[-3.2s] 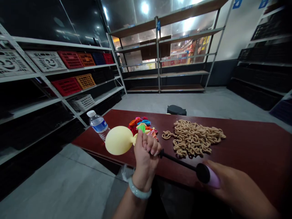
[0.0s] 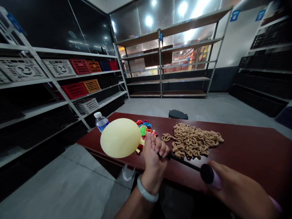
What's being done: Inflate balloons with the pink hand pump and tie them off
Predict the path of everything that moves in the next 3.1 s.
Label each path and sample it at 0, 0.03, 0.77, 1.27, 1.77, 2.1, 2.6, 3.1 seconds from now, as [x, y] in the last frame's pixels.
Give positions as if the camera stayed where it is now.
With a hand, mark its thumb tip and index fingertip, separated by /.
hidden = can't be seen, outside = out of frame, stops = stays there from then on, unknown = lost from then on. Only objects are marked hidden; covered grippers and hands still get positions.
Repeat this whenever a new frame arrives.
pale yellow inflated balloon: [120, 138] [121, 139] [112, 138] [126, 143] [115, 140] [116, 145] [128, 148] [120, 143]
pink hand pump: [215, 179] [213, 178] [210, 181] [193, 171] [202, 173] [206, 171] [193, 171] [209, 172]
left hand: [149, 132]/[154, 148] [150, 133]/[156, 148] [142, 132]/[145, 147] [156, 137]/[162, 153] [143, 132]/[147, 147] [145, 132]/[151, 147] [158, 136]/[165, 154] [148, 131]/[151, 145]

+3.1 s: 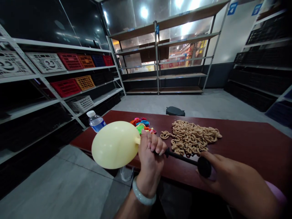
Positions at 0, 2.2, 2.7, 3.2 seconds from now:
pale yellow inflated balloon: [115, 145] [115, 146] [126, 152] [113, 151]
pink hand pump: [213, 172] [205, 175] [199, 179] [215, 176]
left hand: [146, 130]/[150, 145] [151, 135]/[158, 152] [156, 142]/[163, 157] [144, 134]/[150, 151]
right hand: [208, 169]/[199, 154] [196, 173]/[192, 158] [191, 178]/[190, 171] [208, 173]/[200, 158]

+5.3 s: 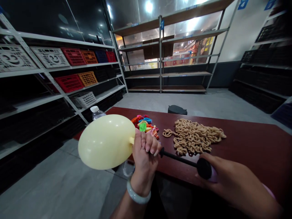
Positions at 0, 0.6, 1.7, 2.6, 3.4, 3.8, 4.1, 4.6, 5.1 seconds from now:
pale yellow inflated balloon: [107, 142] [127, 147] [161, 121] [173, 111] [144, 114] [149, 118] [147, 116] [160, 115] [163, 112]
pink hand pump: [212, 173] [196, 169] hidden [269, 161] stops
tan C-shaped clip: [167, 134] [167, 134] [167, 134] [167, 134] [165, 134] [180, 115] [182, 120] [169, 129] [173, 127]
left hand: [140, 130]/[145, 145] [158, 137]/[165, 152] [180, 139]/[176, 153] [175, 139]/[178, 147] [150, 134]/[152, 140] [145, 131]/[147, 137] [156, 126]/[159, 130] [166, 127]/[169, 128] [169, 129]/[170, 133]

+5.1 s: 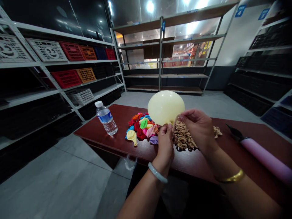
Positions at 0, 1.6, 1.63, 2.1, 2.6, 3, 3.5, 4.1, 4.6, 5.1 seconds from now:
pale yellow inflated balloon: [166, 108] [173, 98] [169, 98] [189, 102] [174, 104] [183, 114] [178, 110] [186, 107] [184, 105] [187, 106]
tan C-shaped clip: [176, 121] [176, 125] [176, 126] [181, 127] [188, 132] [188, 136] [189, 137] stops
left hand: [172, 123]/[173, 128] [181, 124]/[177, 126] [181, 125]/[177, 127] [179, 124]/[181, 129] [184, 127]/[187, 132] [184, 129]/[186, 135] [185, 133]/[186, 137] [188, 133]/[191, 136] [188, 135]/[189, 138] [189, 135]/[190, 138]
right hand: [179, 116]/[180, 116] [181, 122]/[178, 124] [182, 120]/[179, 123] [181, 130]/[181, 132] [189, 134]/[187, 131] [190, 133]/[188, 133] [189, 135]/[191, 137] [192, 135]/[193, 133] [192, 134]/[192, 135] [194, 136]/[195, 136]

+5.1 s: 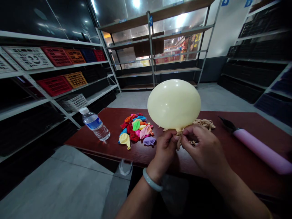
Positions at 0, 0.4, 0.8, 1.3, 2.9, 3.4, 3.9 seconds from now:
lavender uninflated balloon: [149, 141] [149, 141] [149, 141] [149, 141] [149, 141] [149, 140] [170, 136]
left hand: [178, 135]/[180, 137] [177, 135]/[179, 139] [176, 136]/[178, 142] [177, 137]/[178, 142] [166, 142]/[172, 147] [168, 155]/[173, 161] [171, 140]/[176, 141]
right hand: [183, 136]/[184, 136] [183, 137]/[180, 136] [178, 140]/[179, 137] [185, 135]/[188, 137] unknown

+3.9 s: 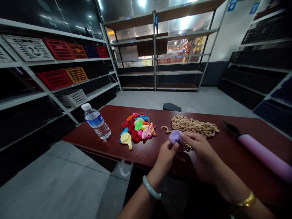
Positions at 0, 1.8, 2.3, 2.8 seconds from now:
pink hand pump: [255, 149] hidden hidden [205, 173]
lavender uninflated balloon: [175, 137] [160, 136] [161, 138] [165, 139]
left hand: [177, 143]/[181, 143] [160, 134]/[164, 132] [165, 136]/[170, 136] [172, 139]/[177, 141]

